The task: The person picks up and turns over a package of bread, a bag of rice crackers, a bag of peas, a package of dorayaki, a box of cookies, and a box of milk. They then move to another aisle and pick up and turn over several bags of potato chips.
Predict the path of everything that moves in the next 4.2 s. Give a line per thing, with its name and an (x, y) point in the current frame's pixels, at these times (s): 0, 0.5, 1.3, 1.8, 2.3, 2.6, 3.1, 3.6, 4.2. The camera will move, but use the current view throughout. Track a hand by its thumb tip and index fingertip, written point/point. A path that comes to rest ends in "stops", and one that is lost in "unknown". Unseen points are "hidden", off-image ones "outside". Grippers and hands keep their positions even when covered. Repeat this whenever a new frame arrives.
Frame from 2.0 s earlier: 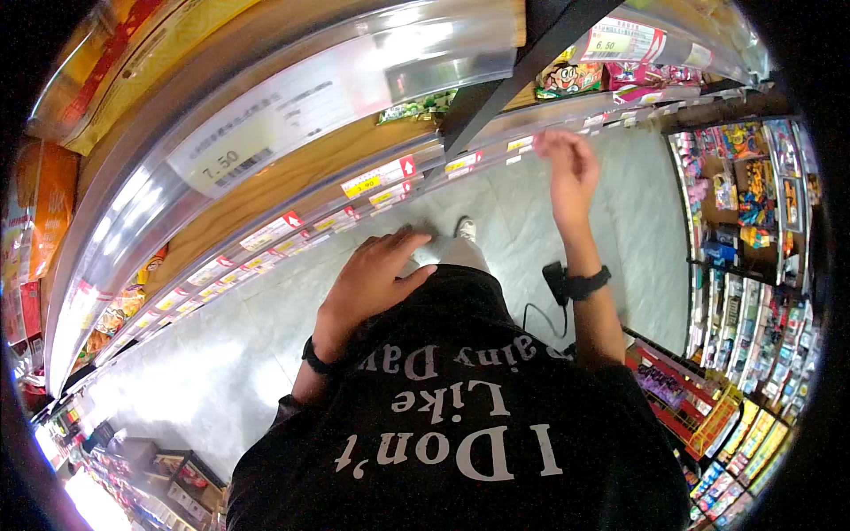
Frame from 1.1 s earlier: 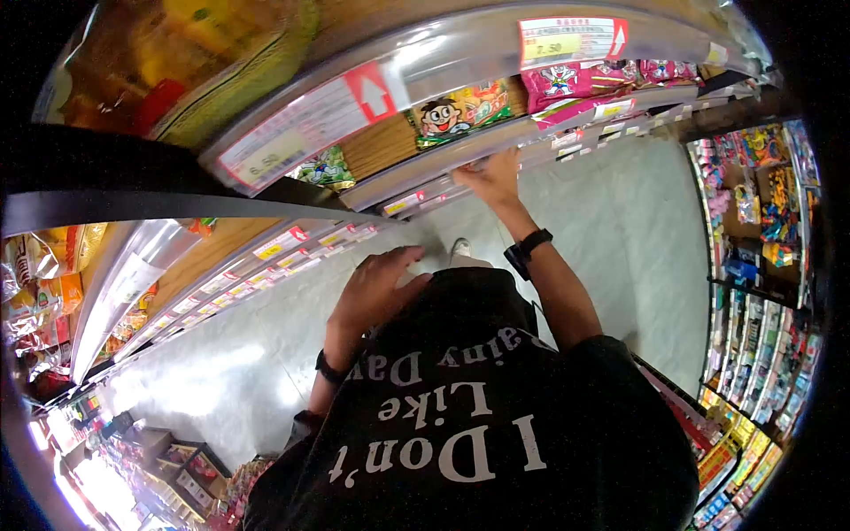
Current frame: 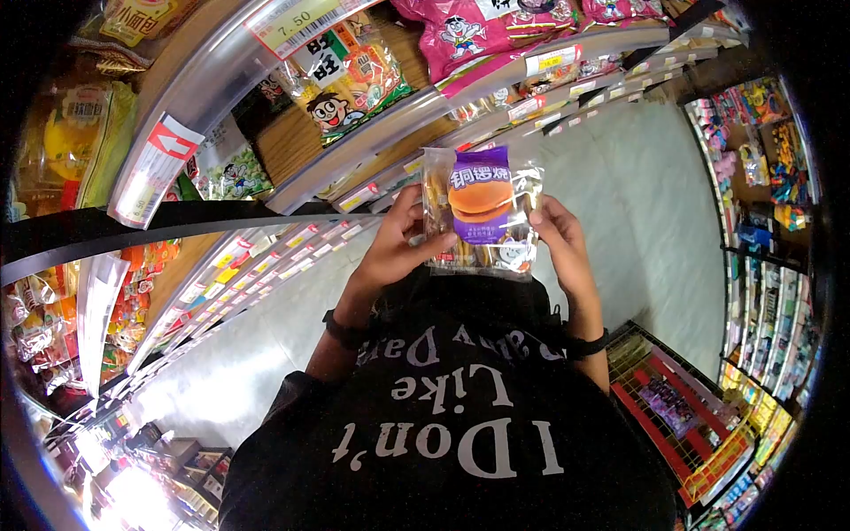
clear dorayaki package with purple label: (481, 210) (487, 223) (407, 210) (410, 217) (479, 212) (443, 169) hidden hidden hidden
left hand: (455, 233)/(440, 181) (459, 250)/(444, 184) (391, 207)/(450, 197) (399, 198)/(451, 191) (451, 216)/(450, 195) (429, 189)/(423, 178) (402, 129)/(398, 123) (411, 166)/(395, 147) (388, 242)/(380, 227)
right hand: (528, 210)/(525, 192) (535, 212)/(522, 207) (494, 286)/(483, 229) (500, 268)/(492, 227) (511, 228)/(516, 201) (516, 234)/(532, 205) (519, 263)/(532, 240) (502, 196)/(521, 154) (453, 104)/(467, 79)

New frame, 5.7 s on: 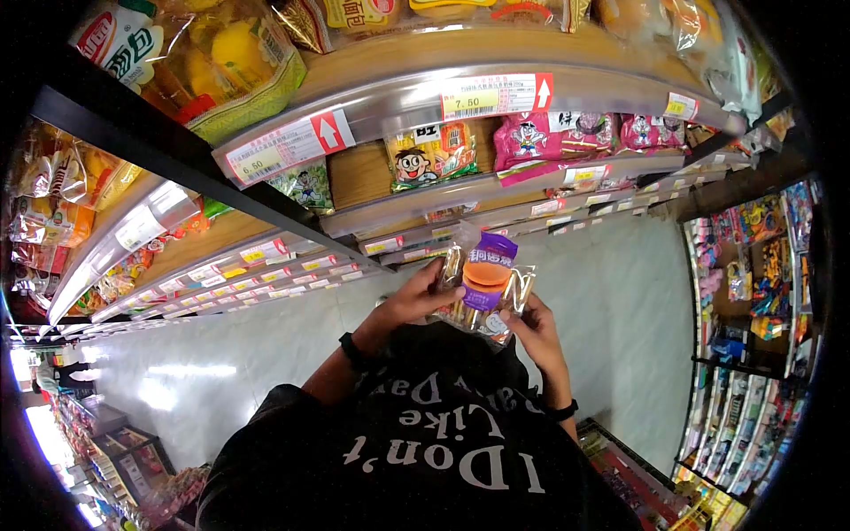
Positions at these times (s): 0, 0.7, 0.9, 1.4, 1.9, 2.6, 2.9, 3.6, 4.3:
clear dorayaki package with purple label: (485, 283) (437, 292) (433, 296) (497, 268) hidden hidden hidden hidden hidden
pale yellow Bodi's cookie stick box: hidden hidden hidden hidden hidden hidden hidden (354, 278) (339, 310)
left hand: (464, 290)/(465, 257) (435, 279)/(466, 290) (432, 284)/(466, 302) (456, 294)/(456, 270) (415, 304)/(413, 288) (358, 321)/(353, 302) (318, 319)/(318, 300) (310, 305)/(311, 267) (293, 334)/(315, 288)
right hand: (502, 310)/(506, 292) (482, 351)/(479, 318) (483, 352)/(483, 318) (505, 287)/(518, 271) (524, 179)/(533, 166) (376, 229)/(389, 201) (362, 228)/(370, 212) (370, 279)/(390, 262) (398, 271)/(386, 258)

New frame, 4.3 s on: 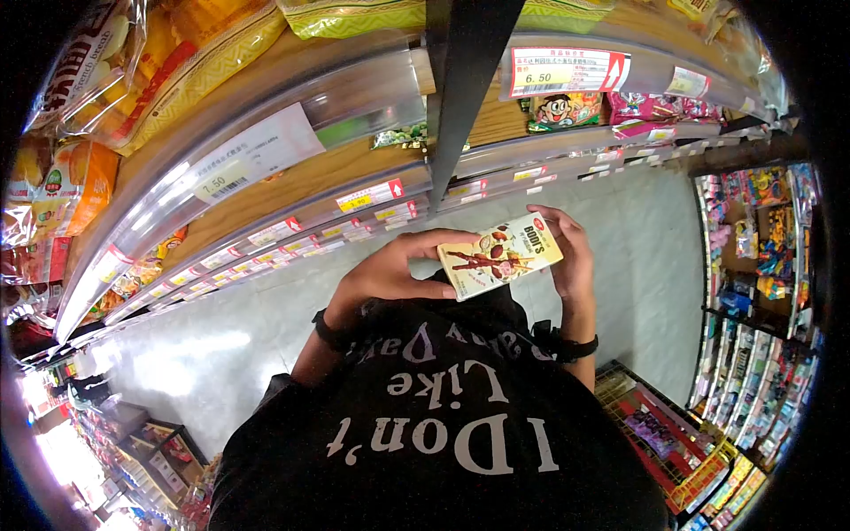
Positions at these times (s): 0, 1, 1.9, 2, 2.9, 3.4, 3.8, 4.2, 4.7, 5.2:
pale yellow Bodi's cookie stick box: (501, 256) (491, 252) (501, 183) (496, 183) hidden hidden hidden hidden hidden hidden
light blue Bodi's cookie stick box: hidden hidden hidden hidden hidden hidden hidden hidden (397, 229) (446, 249)
left hand: (451, 290)/(475, 233) (426, 227)/(436, 234) (439, 273)/(441, 241) (436, 275)/(436, 243) (387, 210)/(370, 205) (376, 208)/(363, 208) (367, 200)/(360, 194) (377, 211)/(371, 202) (395, 239)/(393, 217) (431, 246)/(430, 220)
right hand: (563, 213)/(534, 199) (551, 212)/(540, 256) (516, 195)/(504, 173) (512, 188)/(497, 169) (488, 176)/(492, 157) (490, 187)/(491, 153) (487, 185)/(490, 156) (481, 164)/(493, 146) (487, 161)/(506, 144) (461, 265)/(459, 235)

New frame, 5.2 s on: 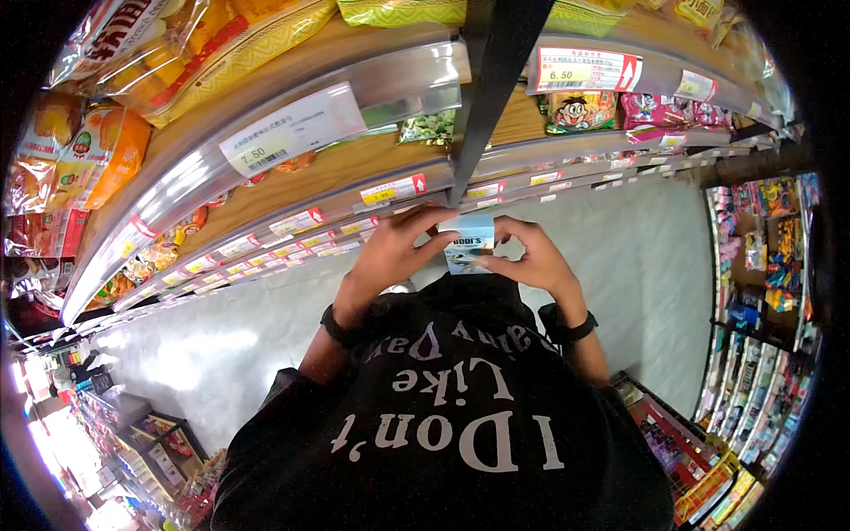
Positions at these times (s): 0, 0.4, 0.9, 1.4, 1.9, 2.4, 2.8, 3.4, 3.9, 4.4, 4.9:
light blue Bodi's cookie stick box: (467, 242) (506, 240) (477, 239) (481, 261) (483, 230) (469, 246) (470, 242) (402, 222) (396, 204) hidden hidden
left hand: (454, 238)/(453, 213) (469, 244)/(472, 198) (486, 244)/(482, 198) (484, 261)/(485, 237) (487, 277)/(470, 197) (468, 281)/(479, 211) (458, 261)/(477, 212) (390, 224)/(407, 195) (397, 208)/(396, 191) (382, 191)/(376, 188) (366, 205)/(347, 205)
right hand: (482, 259)/(480, 229) (505, 245)/(520, 241) (468, 276)/(495, 254) (494, 247)/(499, 223) (504, 228)/(525, 229) (475, 267)/(489, 203) (470, 258)/(478, 207) (475, 254)/(475, 216) (483, 253)/(485, 226) (492, 251)/(491, 232) (488, 255)/(489, 234)

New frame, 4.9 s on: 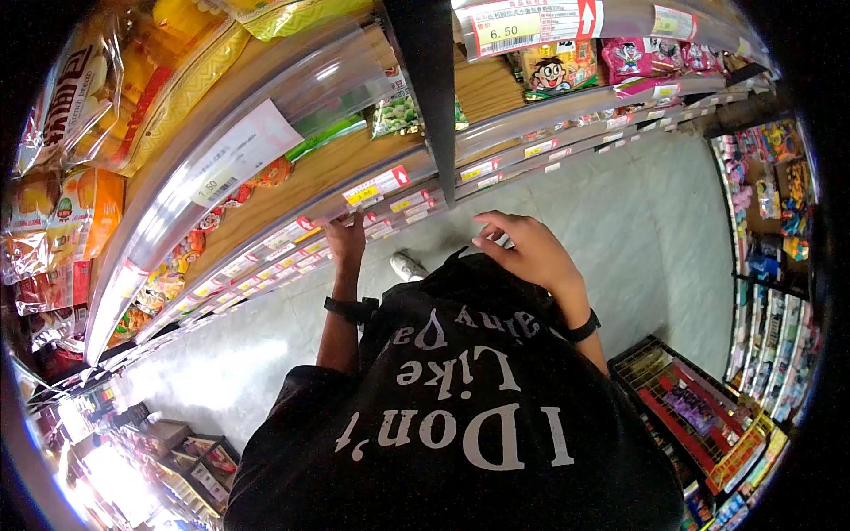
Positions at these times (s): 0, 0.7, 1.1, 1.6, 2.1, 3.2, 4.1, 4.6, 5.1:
white biscuit stick box with brown stripe: hidden hidden (361, 222) (373, 237) (445, 241) (493, 216) (467, 233) (472, 242) (455, 228)
left hand: (359, 204)/(341, 207) (338, 208)/(340, 208) (331, 224)/(343, 212) (347, 255)/(367, 231) (397, 266)/(430, 245) (460, 272)/(461, 202) (390, 203)/(436, 213) (396, 198)/(436, 201) (378, 207)/(411, 202)
right hand: (481, 239)/(480, 217) (481, 241)/(481, 219) (473, 240)/(472, 218) (474, 238)/(474, 218) (475, 217)/(488, 204) (521, 198)/(531, 158) (520, 208)/(526, 218) (526, 198)/(528, 232) (514, 212)/(509, 215)

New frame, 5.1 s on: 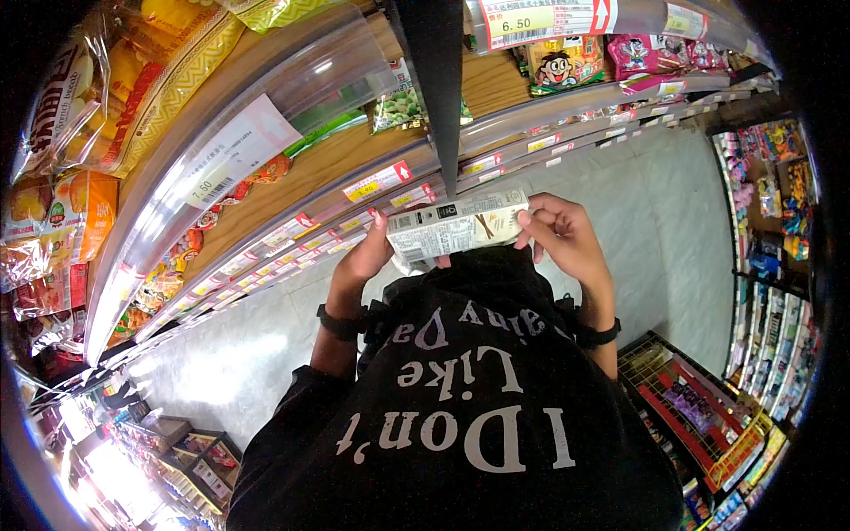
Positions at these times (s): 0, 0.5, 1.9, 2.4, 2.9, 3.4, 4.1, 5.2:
white biscuit stick box with brown stripe: (458, 226) (472, 234) (360, 214) hidden hidden hidden hidden (366, 218)
left hand: (379, 203)/(413, 198) (436, 264)/(449, 196) (354, 217)/(350, 199) (348, 205)/(340, 202) (348, 204)/(339, 202) (334, 209)/(323, 202) (457, 243)/(446, 240) (444, 338)/(447, 322)
right hand: (520, 210)/(514, 212) (521, 210)/(513, 191) (491, 230)/(488, 221) (496, 227)/(490, 216) (498, 232)/(495, 221) (530, 234)/(529, 221) (607, 278)/(610, 263) (493, 469)/(505, 462)

